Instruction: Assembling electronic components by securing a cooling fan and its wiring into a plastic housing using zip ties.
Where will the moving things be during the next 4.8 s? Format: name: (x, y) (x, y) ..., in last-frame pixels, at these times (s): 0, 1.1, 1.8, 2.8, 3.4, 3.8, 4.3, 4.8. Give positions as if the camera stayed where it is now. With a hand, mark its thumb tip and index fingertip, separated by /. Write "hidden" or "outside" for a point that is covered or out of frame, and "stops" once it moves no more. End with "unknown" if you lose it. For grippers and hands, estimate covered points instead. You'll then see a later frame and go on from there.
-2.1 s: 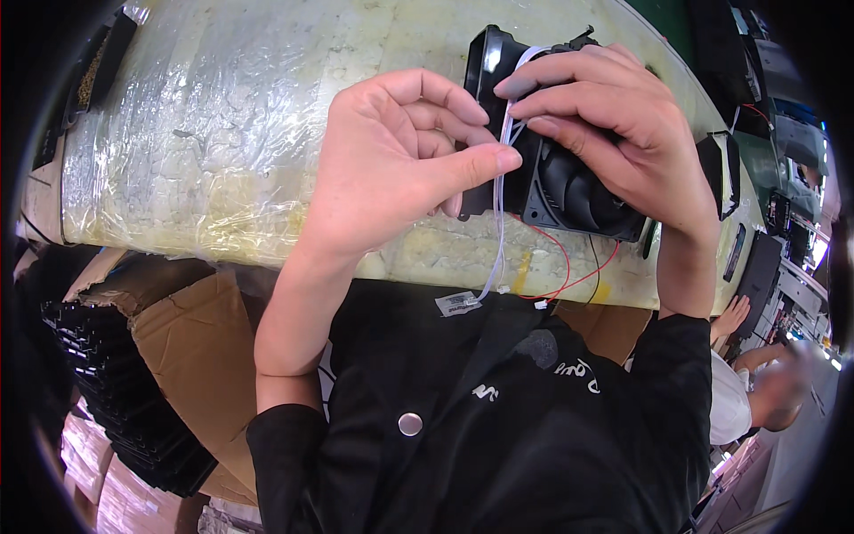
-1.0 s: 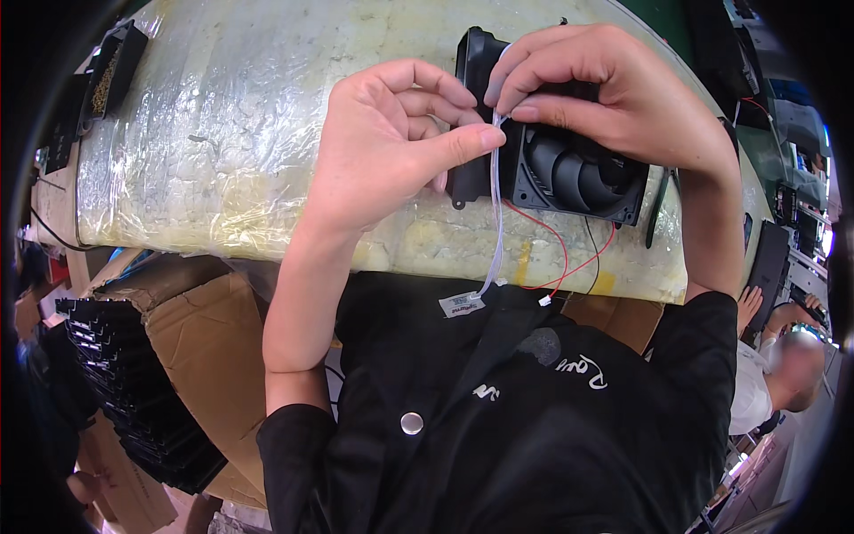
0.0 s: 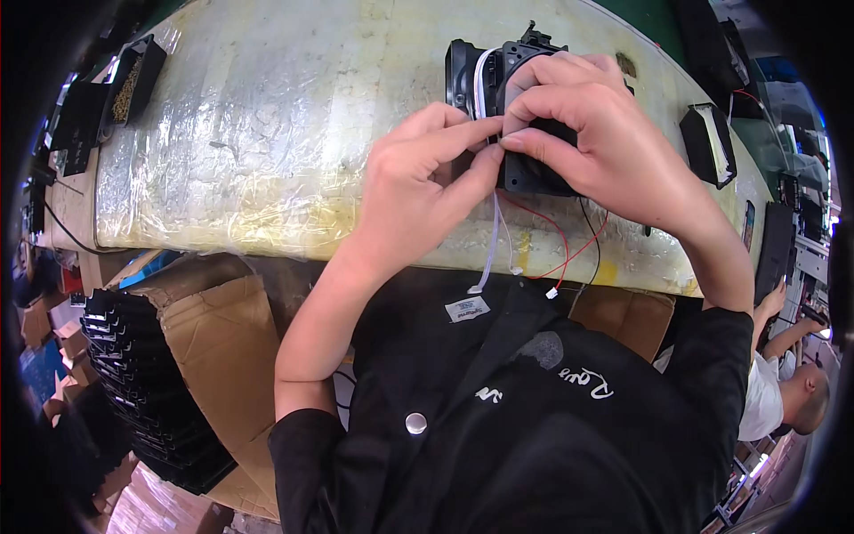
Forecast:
black cooling fan and heatsink assembly: (544, 123) (555, 120) (552, 126) (552, 126) (552, 126) (552, 126) (552, 126) (562, 126)
white zip tie: (499, 139) (490, 139) (449, 145) (462, 133) (463, 126) hidden hidden hidden
green-handled cutting pliers: (637, 183) (637, 183) (657, 175) (541, 149) (535, 156) (698, 171) (666, 183) (666, 183)
left hand: (492, 151)/(499, 130) (471, 143)/(494, 116) (445, 146)/(448, 130) (441, 135)/(437, 125) (446, 124)/(441, 120) (276, 276)/(276, 272) (316, 260)/(318, 273) unknown
right hand: (522, 139)/(531, 127) (519, 207)/(527, 196) (654, 195)/(674, 177) (627, 187)/(558, 111) (602, 196)/(553, 138) (685, 175)/(700, 157) (657, 185)/(676, 142) (546, 180)/(534, 116)

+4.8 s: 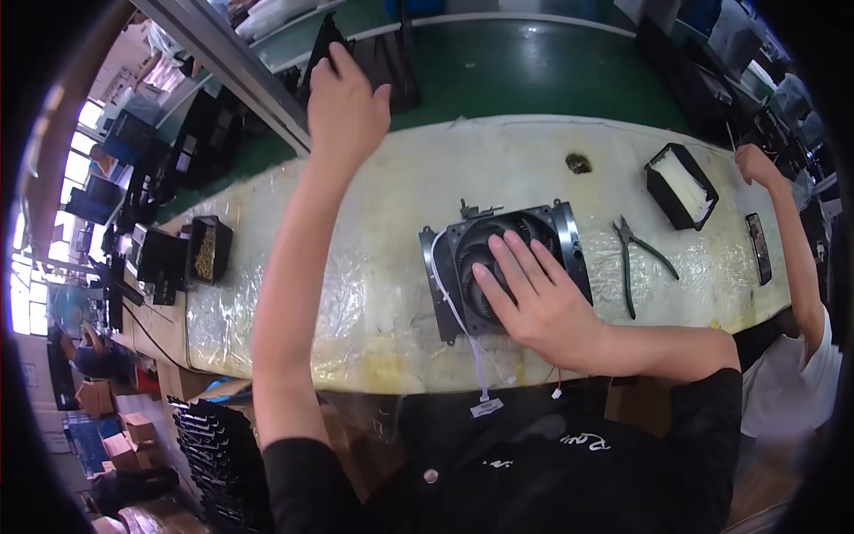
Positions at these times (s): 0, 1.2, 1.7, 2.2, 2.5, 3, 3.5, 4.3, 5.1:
black cooling fan and heatsink assembly: (504, 271) (644, 289) (639, 329) (610, 342) (565, 322) (545, 311) (546, 311) (540, 308) (517, 279)
black plastic housing: (363, 69) (462, 81) (463, 238) (462, 246) (462, 257) (460, 262) (450, 266) (443, 272) (455, 244)
left hand: (371, 93)/(328, 50) (396, 74)/(416, 75) (404, 303)/(407, 280) (414, 310)/(365, 282) (413, 320)/(377, 282) (409, 329)/(381, 288) (404, 330)/(387, 287) (386, 318)/(382, 288) (391, 316)/(421, 288)
right hand: (517, 308)/(489, 267) (683, 331)/(651, 277) (668, 343)/(635, 326) (702, 365)/(656, 351) (650, 329)/(588, 300) (601, 329)/(568, 279) (599, 328)/(572, 282) (592, 331)/(567, 284) (587, 176)/(565, 182)

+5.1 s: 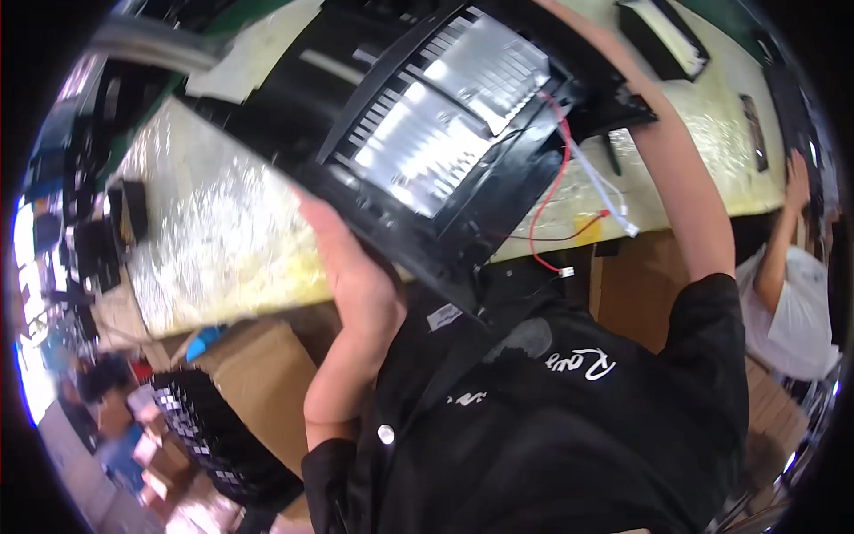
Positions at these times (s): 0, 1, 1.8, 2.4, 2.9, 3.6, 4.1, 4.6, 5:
black cooling fan and heatsink assembly: (447, 133) outside outside stops
black plastic housing: (374, 113) outside outside stops
black cooling fan and heatsink assembly: (117, 55) (117, 55) (189, 7) hidden (506, 134) (382, 174) (371, 183) (379, 183) (387, 183)
left hand: (286, 218)/(328, 173) outside (392, 61)/(395, 77) (302, 10)/outside (416, 168)/(385, 97) (291, 188)/(286, 161) (294, 211)/(281, 180) (293, 214)/(284, 185) (297, 217)/(288, 186)

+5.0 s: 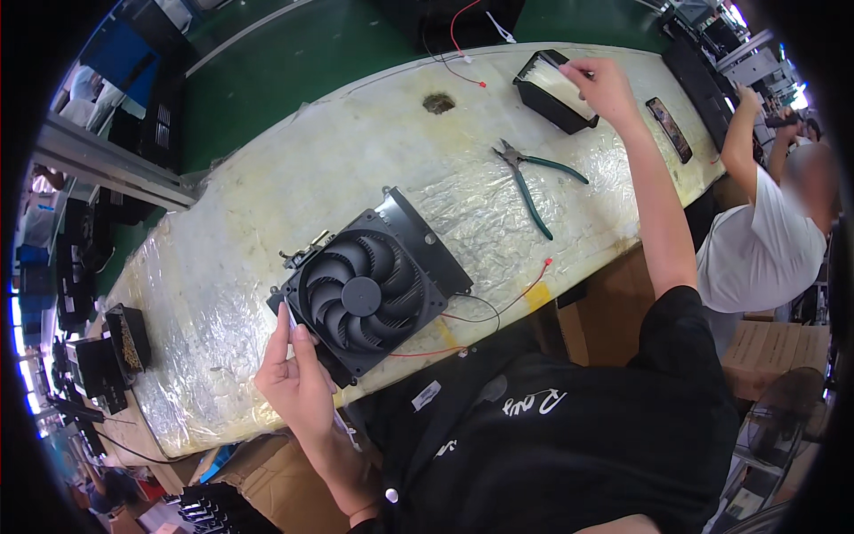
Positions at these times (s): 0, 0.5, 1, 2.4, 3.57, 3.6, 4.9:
black cooling fan and heatsink assembly: (367, 291) (356, 303) (341, 314) (343, 316) (353, 312) stops
white zip tie: (555, 64) (470, 130) (311, 295) (301, 307) (294, 311) (294, 311) (318, 345)
left hand: (299, 331)/(285, 305) (319, 322)/(319, 307) (301, 322)/(318, 319) (318, 350)/(311, 327) (314, 351)/(306, 326) (315, 351)/(306, 326) (328, 355)/(318, 328)
right hand: (561, 71)/(565, 73) (334, 291)/(325, 284) (309, 301)/(296, 294) (283, 290)/(274, 273) (274, 295)/(277, 285) (274, 296)/(277, 286) (310, 328)/(317, 319)

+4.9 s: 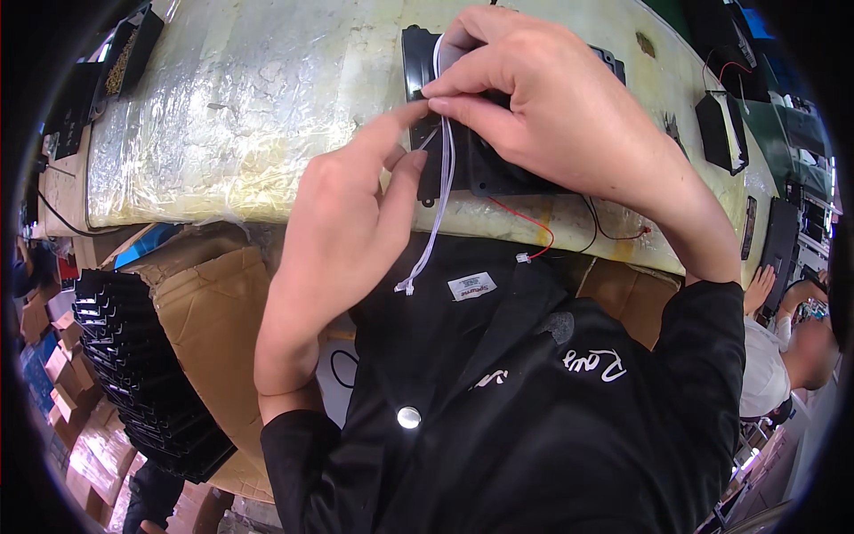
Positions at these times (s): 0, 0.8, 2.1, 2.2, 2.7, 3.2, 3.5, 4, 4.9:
white zip tie: (432, 131) (437, 101) (437, 119) (437, 124) (442, 114) (443, 121) (450, 128) (449, 135) (451, 156)
left hand: (411, 157)/(422, 117) (436, 137)/(445, 117) (431, 136)/(423, 104) (431, 140)/(421, 103) (437, 124)/(419, 91) (440, 136)/(436, 111) (445, 147)/(450, 131) (443, 150)/(452, 120) (430, 146)/(445, 126)
right hand: (451, 101)/(455, 101) (463, 98)/(431, 67) (462, 109)/(444, 97) (461, 113)/(447, 101) (463, 110)/(451, 88) (468, 112)/(468, 91) (474, 122)/(475, 102) (494, 185)/(506, 174) (670, 165)/(701, 149)

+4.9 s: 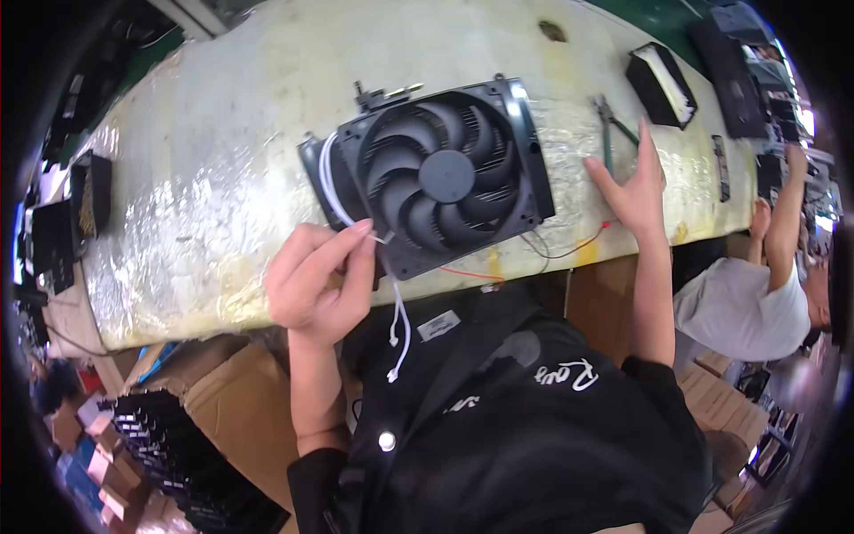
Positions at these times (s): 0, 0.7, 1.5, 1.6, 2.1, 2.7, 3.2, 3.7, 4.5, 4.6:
green-handled cutting pliers: (614, 133) (465, 203) (425, 213) (437, 201) (607, 124) (607, 124) hidden hidden hidden hidden
black cooling fan and heatsink assembly: (434, 176) (414, 175) (414, 175) (414, 175) (414, 175) (441, 128) (631, 107) (626, 181) (544, 198) (544, 195)
white zip tie: (378, 239) (339, 237) (335, 212) (272, 244) hidden hidden hidden hidden hidden hidden
black plastic housing: hidden hidden hidden hidden hidden outside outside (445, 80) (417, 101) (421, 98)
left hand: (360, 234)/(361, 219) (331, 235)/(318, 237) (311, 220)/(305, 215) (256, 261)/(254, 255) (313, 310)/(309, 317) outside outside (454, 178)/(298, 99) (381, 209)/(330, 142) (379, 212)/(332, 146)
right hand: (607, 144)/(633, 115) (561, 197)/(469, 145) (537, 208)/(430, 179) (551, 183)/(470, 146) (620, 113)/(637, 65) (460, 185)/(428, 122) (699, 142)/(661, 91) (636, 153)/(561, 93) (632, 219)/(564, 169) (629, 218)/(563, 167)

